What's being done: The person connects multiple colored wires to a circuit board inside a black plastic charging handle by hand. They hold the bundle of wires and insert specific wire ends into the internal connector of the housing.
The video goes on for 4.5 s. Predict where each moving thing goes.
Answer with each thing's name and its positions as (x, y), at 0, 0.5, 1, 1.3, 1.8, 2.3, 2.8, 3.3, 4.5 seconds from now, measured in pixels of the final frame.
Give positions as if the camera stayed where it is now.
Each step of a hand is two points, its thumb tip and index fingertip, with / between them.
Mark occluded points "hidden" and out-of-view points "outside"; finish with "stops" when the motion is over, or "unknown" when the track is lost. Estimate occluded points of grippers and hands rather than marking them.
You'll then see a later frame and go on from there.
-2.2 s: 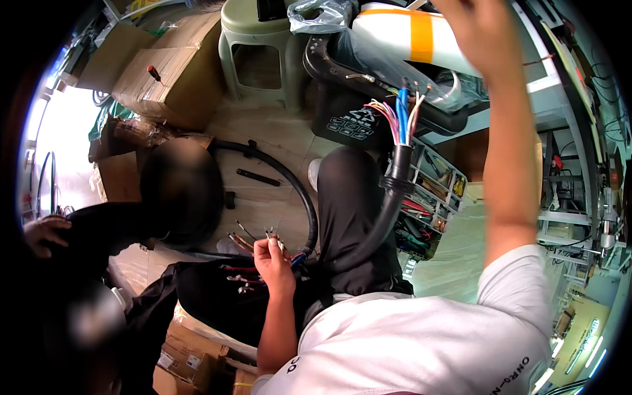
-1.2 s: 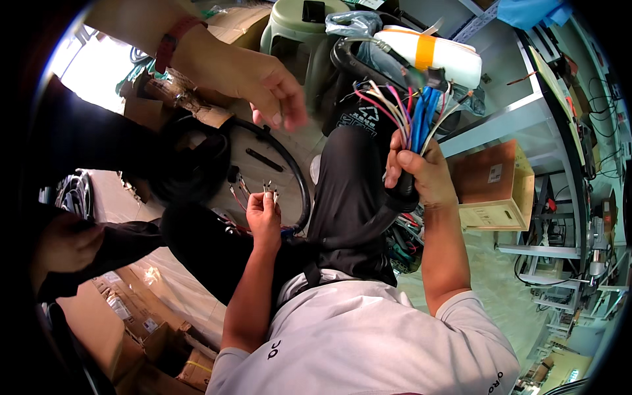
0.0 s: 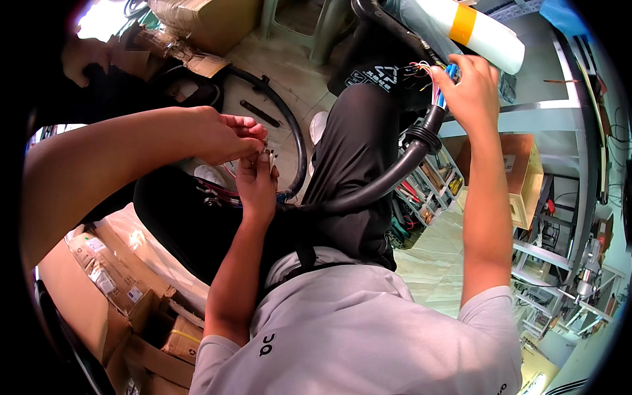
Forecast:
thick black cable with colored wire ends: (393, 178) (391, 178) (398, 174) (400, 172) (401, 171) (404, 169) (404, 169) (404, 168) (397, 173)
left hand: (264, 152)/(264, 149) (262, 155)/(264, 161) (259, 157)/(262, 162) (257, 157)/(260, 162) (257, 157)/(260, 162) (260, 156)/(263, 161) (260, 156)/(263, 162) (260, 155)/(263, 162) (266, 156)/(268, 152)
right hand: (436, 69)/(455, 57) (423, 64)/(429, 63) (475, 89)/(466, 81) (474, 88)/(464, 77) (476, 86)/(471, 79) (472, 81)/(469, 70) (483, 81)/(475, 80) (484, 85)/(479, 81) (488, 110)/(481, 106)

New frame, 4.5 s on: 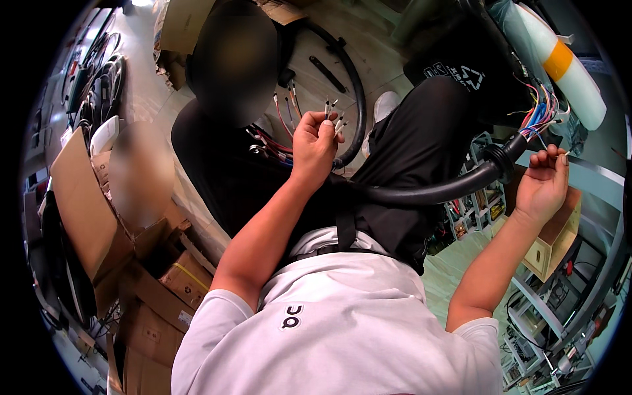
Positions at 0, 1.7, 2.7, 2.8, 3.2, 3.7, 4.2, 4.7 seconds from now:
left hand: (330, 120)/(334, 116) (329, 121)/(326, 117) (314, 114)/(322, 121) (312, 115)/(319, 122) (317, 114)/(324, 118) (343, 126)/(340, 126) (368, 130)/(363, 131) (405, 128)/(402, 129)
right hand: (562, 157)/(558, 150) (560, 158)/(554, 150) (558, 164)/(553, 154) (558, 164)/(553, 153) (557, 165)/(553, 154) (559, 150)/(553, 138) (483, 89)/(488, 91) (432, 117)/(427, 102)

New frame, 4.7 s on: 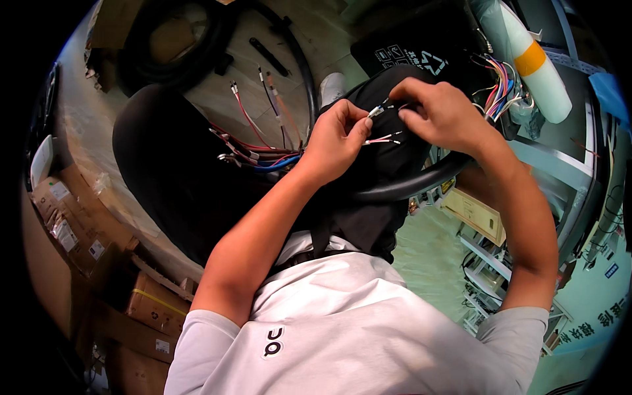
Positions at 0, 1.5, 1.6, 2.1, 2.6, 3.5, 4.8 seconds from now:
thick black cable with colored wire ends: (434, 176) (416, 171) (443, 172) (428, 170) stops
left hand: (371, 122)/(367, 122) (315, 112)/(317, 112) (309, 114)/(310, 114) (303, 113)/(303, 115) stops
right hand: (405, 112)/(400, 95) (503, 103)/(495, 97) (542, 126)/(534, 112) (507, 110)/(500, 97) (500, 122)/(499, 109) (503, 137)/(505, 131) (511, 149)/(507, 134)

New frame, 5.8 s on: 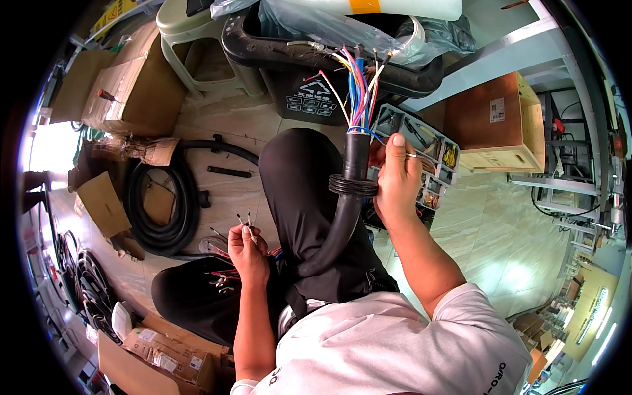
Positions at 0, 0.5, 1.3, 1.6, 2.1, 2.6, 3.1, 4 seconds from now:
thick black cable with colored wire ends: (347, 219) (343, 219) (350, 220) (348, 217) (340, 219) (333, 219) (333, 219) (335, 224)
left hand: (244, 228)/(247, 228) (242, 227)/(246, 229) (247, 223)/(253, 218) (240, 224)/(238, 224) (215, 235)/(226, 234) (234, 245)/(252, 257) (244, 239)/(261, 230) (250, 236)/(267, 231)
right hand: (401, 132)/(378, 156) (399, 136)/(378, 144) (400, 129)/(382, 110) (403, 123)/(382, 105) (385, 134)/(368, 120) (379, 120)/(362, 111) (377, 119)/(367, 104) (405, 140)/(381, 138)

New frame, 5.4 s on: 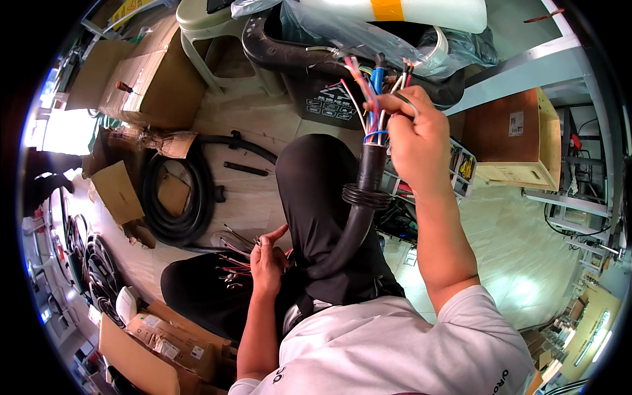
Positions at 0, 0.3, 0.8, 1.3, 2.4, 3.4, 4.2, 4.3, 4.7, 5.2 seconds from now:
left hand: (263, 236)/(284, 230) (264, 234)/(284, 229) (264, 234)/(284, 231) (265, 235)/(284, 232) (264, 235)/(285, 232) (259, 230)/(277, 226) (216, 195)/(233, 195) (217, 196)/(234, 196) (217, 203)/(234, 204) (215, 205)/(232, 207)
right hand: (393, 117)/(379, 108) (409, 130)/(399, 123) (408, 127)/(401, 116) (408, 127)/(398, 113) (381, 107)/(385, 112) (443, 124)/(406, 137) (446, 125)/(408, 150) stops

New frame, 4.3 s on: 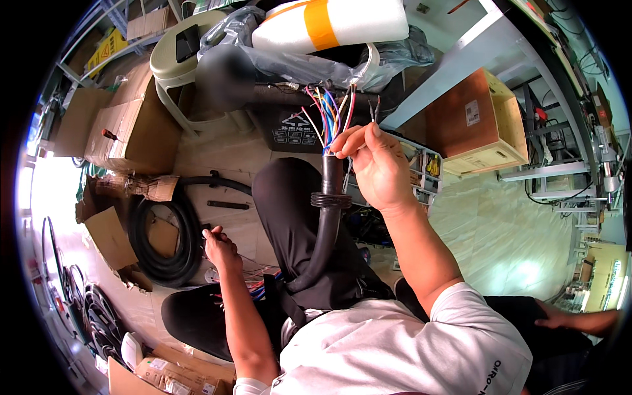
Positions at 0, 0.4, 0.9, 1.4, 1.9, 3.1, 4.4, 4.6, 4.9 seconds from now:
left hand: (204, 229)/(219, 228) (205, 236)/(220, 235) (203, 237)/(219, 238) (206, 235)/(220, 236) (205, 235)/(221, 237) (226, 235)/(226, 228) (230, 230)/(237, 230) (232, 231)/(237, 227) (234, 234)/(239, 229)
right hand: (377, 124)/(350, 151) (378, 124)/(352, 153) (378, 124)/(352, 152) (376, 124)/(350, 150) (376, 125)/(350, 150) (380, 124)/(354, 149) (389, 131)/(366, 151) (400, 130)/(377, 148) (401, 125)/(378, 141)

